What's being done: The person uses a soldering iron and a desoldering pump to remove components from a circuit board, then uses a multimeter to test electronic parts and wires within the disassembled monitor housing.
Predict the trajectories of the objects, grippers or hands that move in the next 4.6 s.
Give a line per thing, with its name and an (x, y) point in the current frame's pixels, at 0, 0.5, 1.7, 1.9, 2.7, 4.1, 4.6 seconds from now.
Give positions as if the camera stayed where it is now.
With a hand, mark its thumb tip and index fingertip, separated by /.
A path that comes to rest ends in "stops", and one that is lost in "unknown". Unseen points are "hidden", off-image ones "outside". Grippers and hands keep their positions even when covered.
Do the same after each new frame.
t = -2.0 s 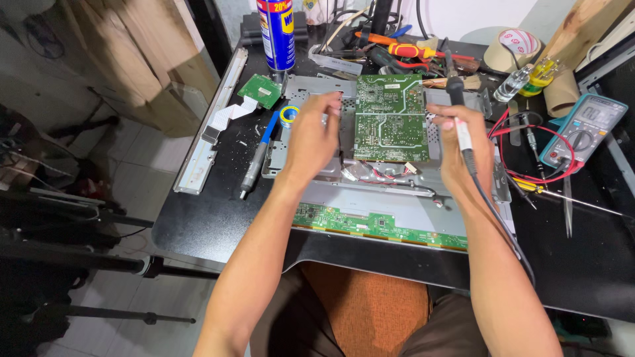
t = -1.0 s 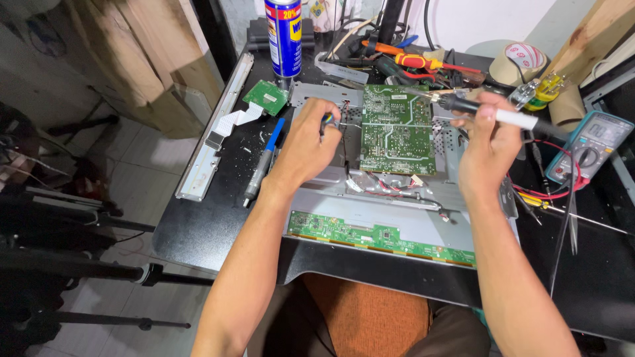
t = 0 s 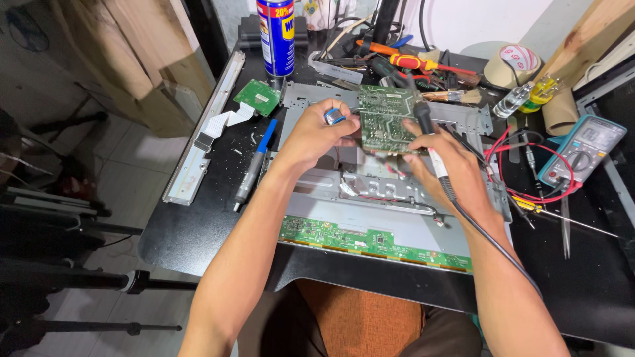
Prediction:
green and brown power circuit board: (389, 119) (437, 82) (424, 80) (423, 77) (422, 89) (428, 85) (419, 89)
black and white soldering iron: (425, 119) (507, 95) (467, 115) (449, 121) (473, 111) (474, 112) (436, 120)
small blue solder wire spool: (333, 117) (321, 108) (333, 113) (337, 115) (344, 122) (341, 122) (339, 119)
left hand: (355, 122)/(349, 119) (346, 104)/(337, 104) (358, 113)/(350, 108) (362, 119)/(350, 115) (370, 131)/(356, 126) (366, 127)/(353, 126) (365, 122)/(353, 123)
right hand: (408, 161)/(414, 145) (485, 124)/(492, 118) (430, 142)/(443, 141) (417, 150)/(426, 143) (422, 143)/(449, 136) (406, 151)/(447, 133) (397, 162)/(415, 146)

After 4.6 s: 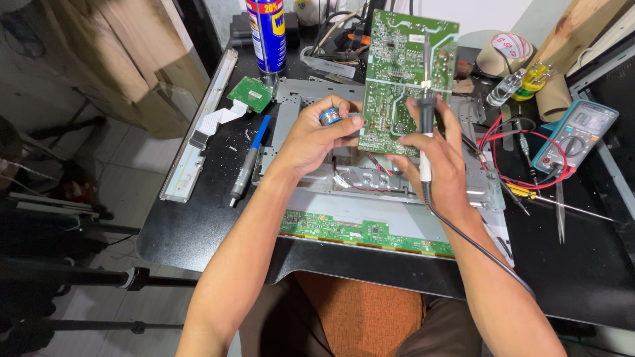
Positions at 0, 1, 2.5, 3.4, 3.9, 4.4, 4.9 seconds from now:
green and brown power circuit board: (409, 84) (424, 84) (454, 81) (431, 72) (445, 73) (457, 70) (459, 69)
black and white soldering iron: (427, 114) (495, 103) (533, 95) (456, 116) (452, 120) (460, 121) (465, 120)
small blue solder wire spool: (329, 117) (325, 112) (338, 121) stops
left hand: (356, 119)/(344, 120) (351, 109)/(338, 112) (364, 125)/(352, 127) (368, 129)/(356, 122) stops
right hand: (390, 157)/(406, 141) (460, 138)/(466, 128) (510, 117)/(511, 112) (408, 146)/(427, 138) (404, 149)/(422, 139) (410, 145)/(429, 138) (408, 146)/(429, 141)

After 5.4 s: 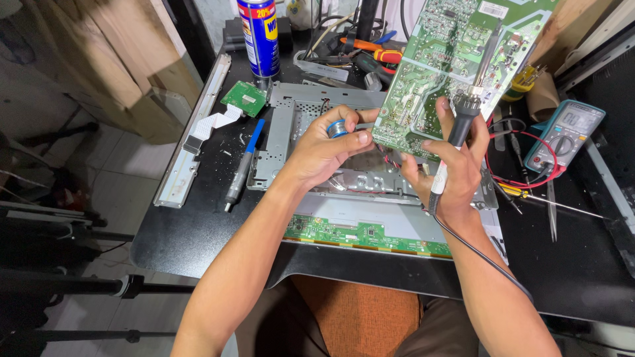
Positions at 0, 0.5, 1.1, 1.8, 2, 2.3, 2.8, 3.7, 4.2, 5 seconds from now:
green and brown power circuit board: (454, 74) (454, 75) (449, 74) (447, 77) (447, 78) (446, 78) (442, 78) (446, 76) (442, 74) (442, 71)
black and white soldering iron: (462, 121) (462, 121) (441, 118) (440, 118) (442, 116) (440, 115) (442, 113) (453, 113) (470, 112) (492, 109)
right hand: (403, 151)/(428, 143) (402, 151)/(428, 141) (403, 151)/(403, 132) (402, 151)/(406, 130) (402, 151)/(409, 128) (403, 149)/(409, 129) (401, 150)/(408, 128) (397, 149)/(415, 128) (398, 147)/(434, 124) (398, 148)/(458, 115)

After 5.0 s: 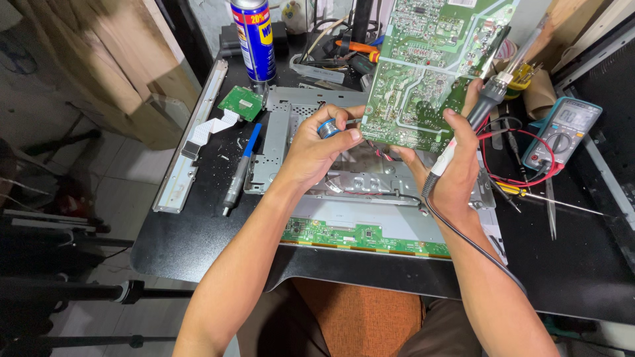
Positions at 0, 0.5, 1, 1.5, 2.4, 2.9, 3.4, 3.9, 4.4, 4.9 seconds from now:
green and brown power circuit board: (433, 69) (431, 68) (433, 69) (457, 71) (416, 84) (407, 86) (414, 78) (420, 74) (422, 72) (413, 76)
black and white soldering iron: (483, 106) (459, 107) (459, 112) (509, 128) (480, 134) (469, 109) (464, 118) (453, 113) (449, 112) (432, 112)
small blue solder wire spool: (328, 129) (329, 129) (331, 130) (340, 138) (372, 169) (364, 161) (349, 146) (343, 139) stops
left hand: (356, 133)/(341, 129) (356, 133)/(343, 129) (359, 133)/(345, 131) (365, 137)/(360, 135) (396, 182)/(415, 125) (393, 170)/(410, 127) (376, 148)/(383, 131) (370, 144)/(377, 126) (367, 141)/(375, 124) (366, 135)/(372, 119)
right hand: (391, 148)/(449, 113) (395, 144)/(424, 119) (403, 141)/(420, 128) (499, 136)/(497, 111) (470, 140)/(455, 108) (447, 152)/(446, 134) (418, 151)/(430, 136) (405, 149)/(417, 128) (403, 150)/(413, 131) (404, 154)/(393, 128)

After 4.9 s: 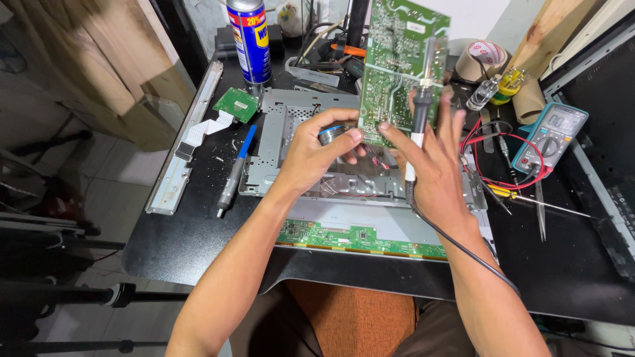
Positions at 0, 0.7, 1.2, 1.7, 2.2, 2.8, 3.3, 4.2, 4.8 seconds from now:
green and brown power circuit board: (402, 76) (400, 74) (416, 77) (403, 79) (385, 98) (373, 128) (370, 129) (372, 142) (375, 143)
black and white soldering iron: (421, 112) (441, 104) (467, 125) (457, 128) (399, 124) (401, 130) (402, 127) (427, 122) (426, 127)
small blue solder wire spool: (332, 134) (349, 149) (359, 161) (355, 158) (324, 132) (324, 143) (325, 145) (316, 146) (313, 142)
left hand: (356, 134)/(362, 118) (371, 152)/(382, 100) (387, 168)/(400, 116) (378, 161)/(393, 120) (353, 134)/(354, 115) (345, 156)/(342, 150) (344, 156)/(337, 147) (342, 156)/(332, 149) (326, 145)/(327, 138)
right hand: (394, 153)/(383, 128) (423, 135)/(420, 109) (462, 119)/(464, 92) (453, 129)/(456, 100) (390, 157)/(378, 138) (376, 179)/(384, 146) (376, 180)/(385, 144) (420, 137)/(418, 116) (448, 127)/(448, 125)

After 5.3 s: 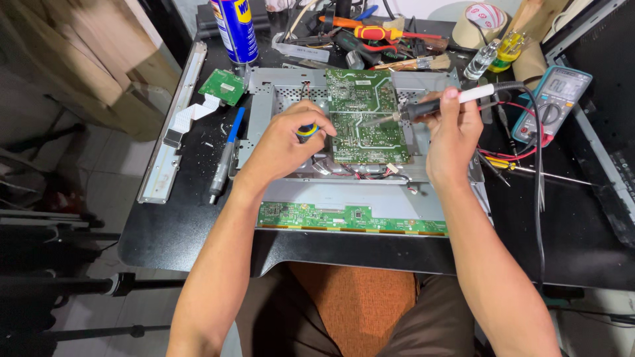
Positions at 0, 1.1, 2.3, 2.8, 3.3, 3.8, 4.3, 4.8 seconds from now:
black and white soldering iron: (423, 108) (410, 123) stops
left hand: (324, 137)/(330, 132) (323, 141)/(329, 136) (326, 144)/(331, 137) (326, 142)/(332, 138) (326, 143)/(332, 138) (329, 143)/(333, 138) (324, 138)/(328, 129) (320, 131)/(321, 120)
right hand: (454, 91)/(440, 93) (430, 97)/(429, 105) (430, 96)/(427, 107) (431, 98)/(430, 104) (432, 98)/(432, 106) stops

